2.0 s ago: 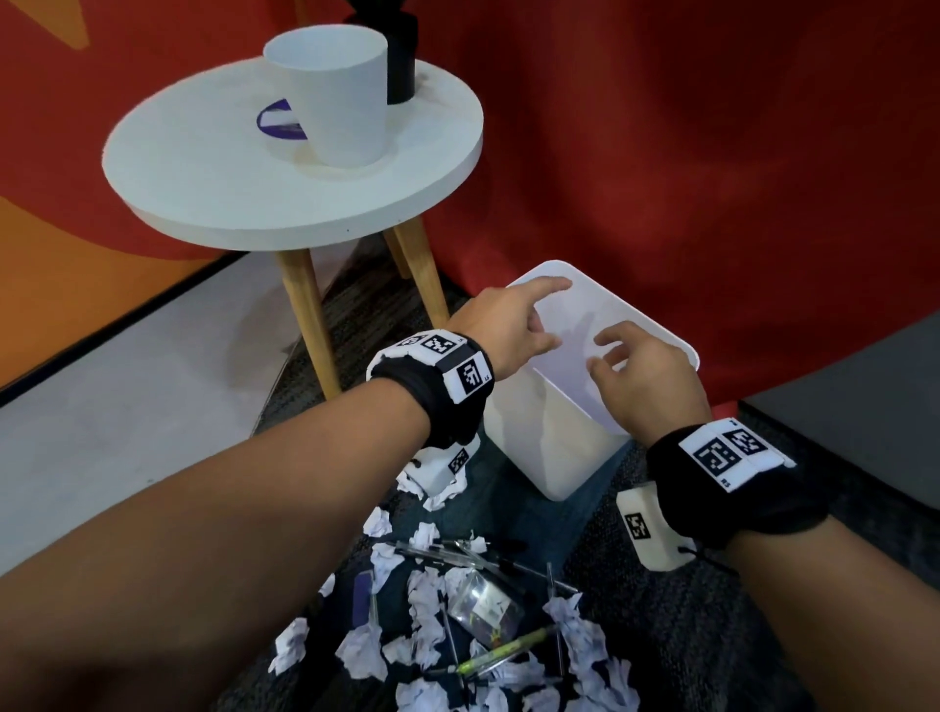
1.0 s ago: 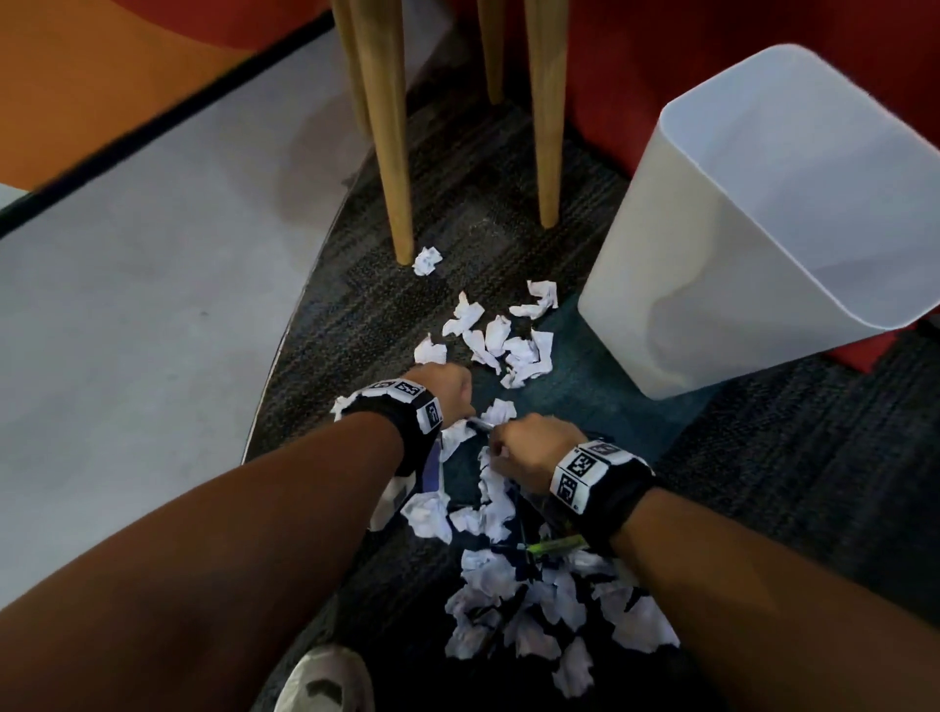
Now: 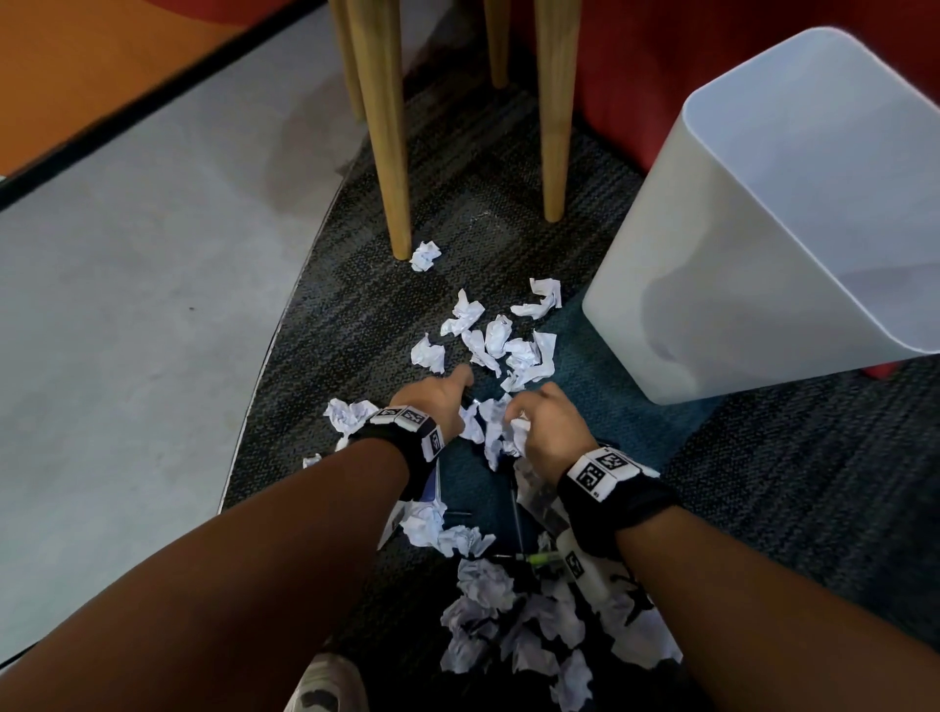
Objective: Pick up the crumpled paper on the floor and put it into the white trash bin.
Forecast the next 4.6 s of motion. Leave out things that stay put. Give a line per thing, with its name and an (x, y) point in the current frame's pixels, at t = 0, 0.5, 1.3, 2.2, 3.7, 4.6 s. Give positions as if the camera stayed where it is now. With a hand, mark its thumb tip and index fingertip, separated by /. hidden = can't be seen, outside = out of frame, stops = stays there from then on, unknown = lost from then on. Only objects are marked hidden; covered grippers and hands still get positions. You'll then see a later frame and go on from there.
crumpled white paper: (472, 423) (463, 408) (587, 182) (846, 148) hidden hidden
crumpled white paper: (508, 433) (538, 398) (716, 183) hidden hidden hidden
left hand: (452, 416)/(467, 382) (456, 400)/(469, 389) (569, 188)/(582, 166) (794, 125)/(822, 96) (453, 395)/(463, 367) (431, 396)/(455, 378)
right hand: (539, 444)/(507, 425) (524, 394)/(528, 399) (662, 159)/(678, 189) (871, 207)/(899, 127) (506, 447)/(495, 419) (516, 455)/(502, 421)

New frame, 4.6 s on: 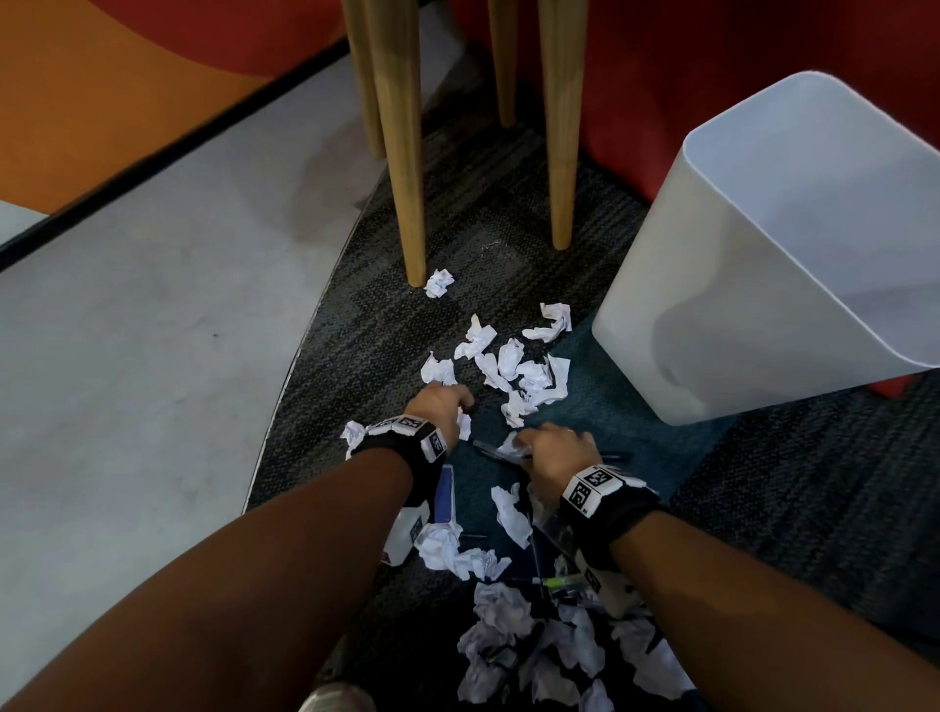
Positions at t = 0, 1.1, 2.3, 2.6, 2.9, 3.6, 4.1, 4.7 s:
crumpled white paper: (463, 424) (734, 86) hidden hidden hidden hidden hidden hidden
crumpled white paper: (513, 443) (909, 184) hidden hidden hidden hidden hidden hidden
small crumpled white paper: (674, 546) (674, 546) (674, 546) (674, 546) (688, 544) (684, 522) (677, 409) (658, 208)
crumpled white paper: (695, 582) (695, 582) (695, 582) (695, 582) (696, 580) (715, 566) (735, 442) (899, 208)
left hand: (446, 418)/(469, 400) (741, 101)/(718, 90) (762, 426)/(770, 419) (702, 503)/(708, 499) (681, 546)/(687, 526) (672, 523)/(684, 514) (678, 415)/(687, 409) (643, 220)/(663, 204)
right hand: (531, 476)/(516, 443) (877, 200)/(882, 169) (831, 487)/(904, 507) (733, 540)/(758, 548) (707, 599)/(694, 568) (725, 581)/(731, 566) (760, 448)/(755, 430) outside

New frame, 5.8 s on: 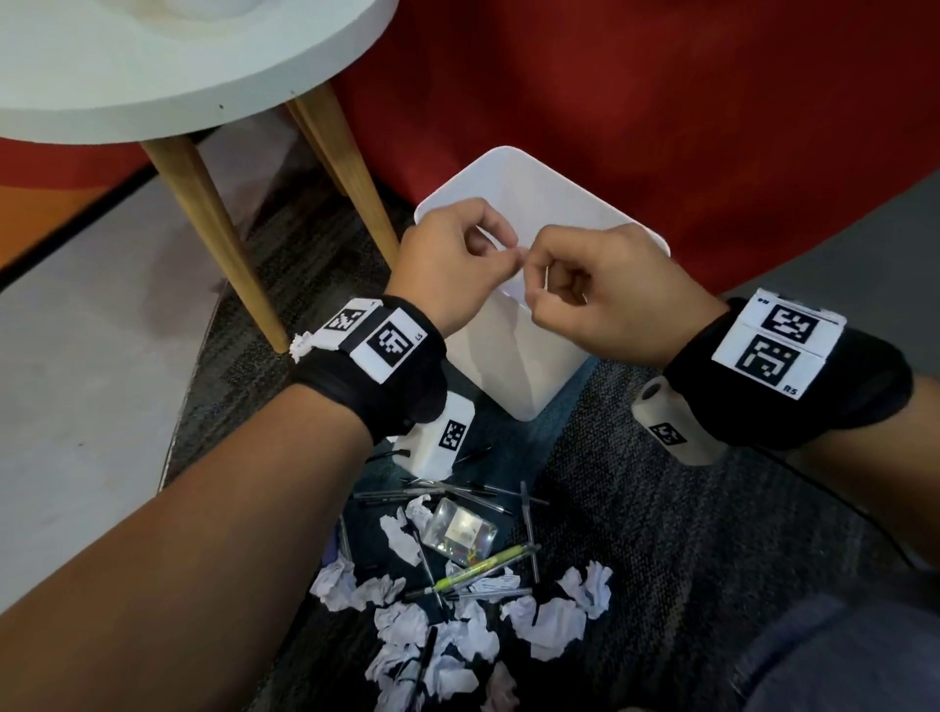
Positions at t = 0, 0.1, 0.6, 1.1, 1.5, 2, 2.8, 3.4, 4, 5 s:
crumpled white paper: (555, 627) (555, 627) (555, 627) (555, 627) (555, 627) (561, 642) (512, 448) (419, 220) (497, 216) hidden
crumpled white paper: (586, 587) (586, 587) (586, 587) (586, 587) (586, 587) (580, 551) (523, 412) (518, 242) hidden hidden
left hand: (522, 253)/(514, 244) (515, 297)/(514, 289) (524, 464)/(518, 466) (550, 596)/(541, 586) (537, 595)/(530, 602) (536, 651)/(570, 635) (504, 441)/(506, 432) (406, 230)/(417, 231) (487, 216)/(491, 175) (518, 589)/(525, 578)
right hand: (535, 297)/(534, 295) (517, 356)/(518, 353) (549, 545)/(550, 536) (609, 593)/(603, 554) (596, 570)/(612, 561) (597, 565)/(609, 545) (538, 437)/(564, 429) (530, 282)/(562, 293) (544, 256)/(580, 280) (563, 612)/(554, 577)

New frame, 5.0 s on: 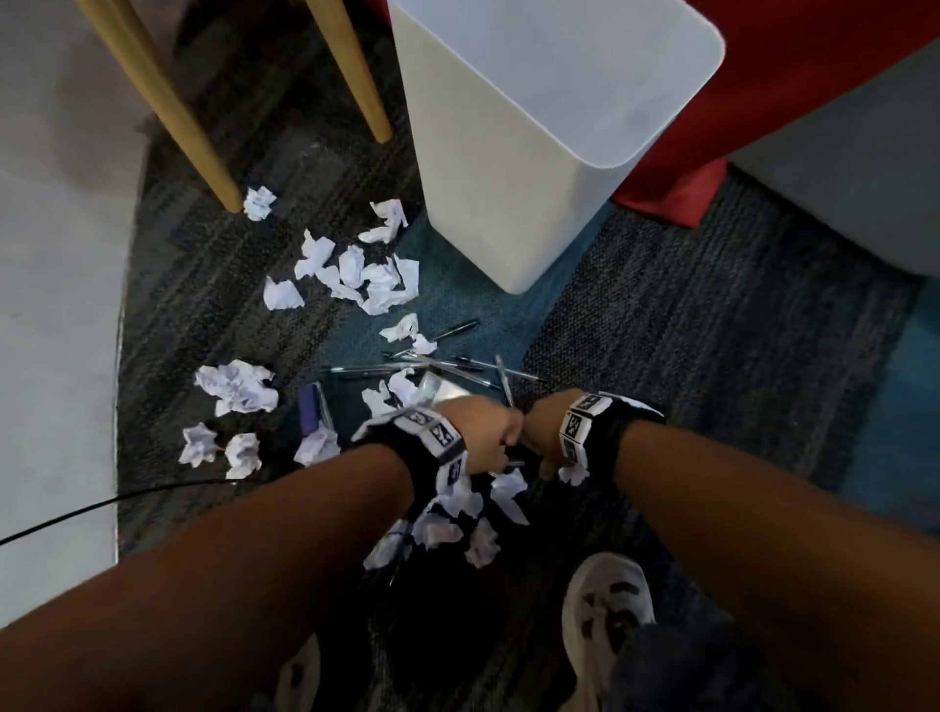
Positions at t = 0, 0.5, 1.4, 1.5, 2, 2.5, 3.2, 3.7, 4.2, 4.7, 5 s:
small crumpled white paper: (573, 473) (554, 413) (499, 240) (483, 205) outside hidden hidden hidden hidden hidden hidden
crumpled white paper: (508, 495) (515, 515) (460, 270) (430, 214) outside outside hidden hidden hidden hidden hidden
crumpled white paper: (401, 329) (401, 329) (401, 329) (401, 329) (401, 329) (401, 329) (401, 329) (401, 329) (401, 329) (391, 306) (406, 301)
left hand: (504, 454)/(511, 444) (534, 492)/(520, 473) (442, 289)/(452, 264) (435, 241)/(432, 208) outside outside (507, 142)/(496, 143) (377, 368)/(377, 354) (372, 409)/(383, 391) (371, 404)/(380, 398) (369, 405)/(374, 391)
right hand: (548, 474)/(539, 444) (547, 459)/(535, 446) (486, 258)/(471, 237) (472, 224)/(460, 202) (560, 40)/outside (545, 61)/(539, 47) (530, 104)/(535, 90) (428, 339)/(428, 330) (430, 347)/(417, 343) (416, 326)/(390, 308) (410, 313)/(408, 297)

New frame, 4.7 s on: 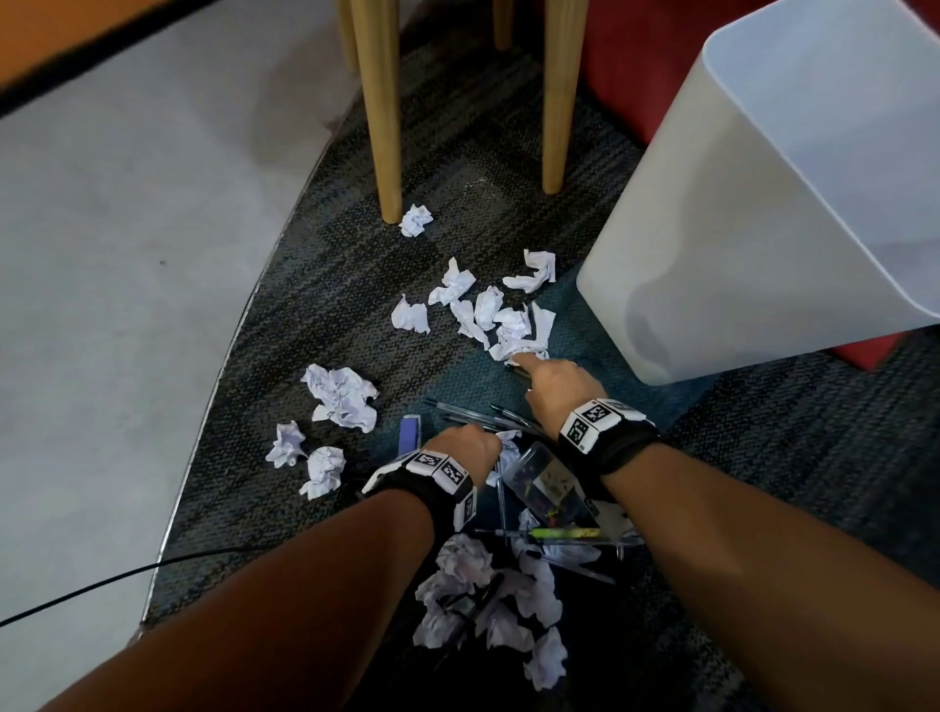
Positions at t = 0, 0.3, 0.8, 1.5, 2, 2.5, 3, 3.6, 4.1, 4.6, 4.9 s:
crumpled white paper: hidden hidden hidden (518, 315) outside outside hidden hidden hidden hidden hidden
crumpled white paper: (517, 361) (539, 362) (535, 360) (578, 275) outside (837, 249) hidden hidden hidden hidden hidden
crumpled white paper: (507, 449) (507, 449) (507, 449) (507, 449) (507, 449) (507, 449) (507, 449) (507, 449) (507, 449) (503, 467) (518, 467)
left hand: (472, 460)/(480, 455) (469, 460)/(476, 445) (467, 439)/(476, 427) (498, 327)/(499, 295) (657, 37)/(705, 24) (900, 36)/outside (860, 98)/(911, 63) (546, 434)/(541, 427) (476, 486)/(488, 483) (456, 521)/(461, 483) (446, 499)/(450, 492)
right hand: (541, 391)/(517, 363) (541, 377)/(544, 360) (538, 386)/(526, 362) (574, 279)/(564, 264) outside (901, 170)/outside (897, 155)/(910, 138) (557, 468)/(561, 462) (514, 474)/(525, 467) (513, 464)/(503, 437) (521, 465)/(518, 440)

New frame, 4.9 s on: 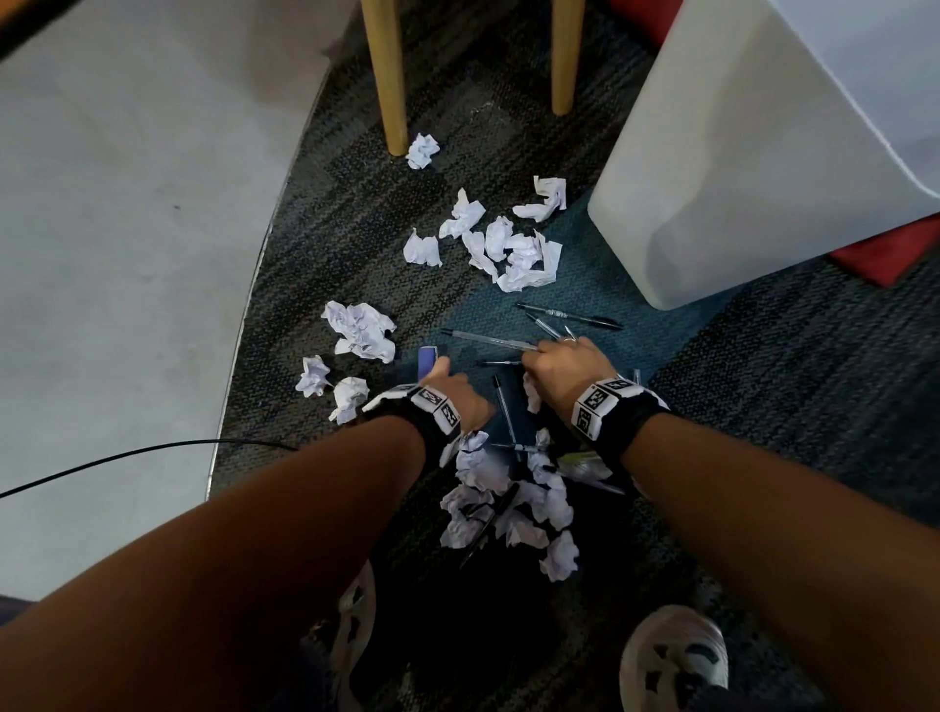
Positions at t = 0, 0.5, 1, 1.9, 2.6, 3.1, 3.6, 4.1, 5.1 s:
crumpled white paper: (464, 442) (463, 448) (517, 363) outside outside hidden hidden hidden hidden
crumpled white paper: (532, 391) (528, 371) (548, 265) outside hidden hidden hidden hidden hidden
large crumpled white paper: (360, 330) (360, 330) (360, 330) (360, 330) (360, 330) (360, 330) (360, 330) (376, 338) (488, 171)
crumpled white paper: (415, 424) (415, 424) (415, 424) (415, 424) (415, 424) (415, 424) (415, 424) (396, 434) (493, 268)
left hand: (465, 421)/(468, 416) (470, 427)/(465, 421) (505, 360)/(518, 354) outside outside outside (367, 259)/(369, 264) (357, 358)/(379, 299) (496, 209)/(463, 181)
right hand: (534, 388)/(531, 366) (535, 370)/(521, 357) (569, 272)/(537, 254) outside outside outside (416, 278)/(426, 269) (400, 453)/(361, 410) (506, 235)/(482, 223)

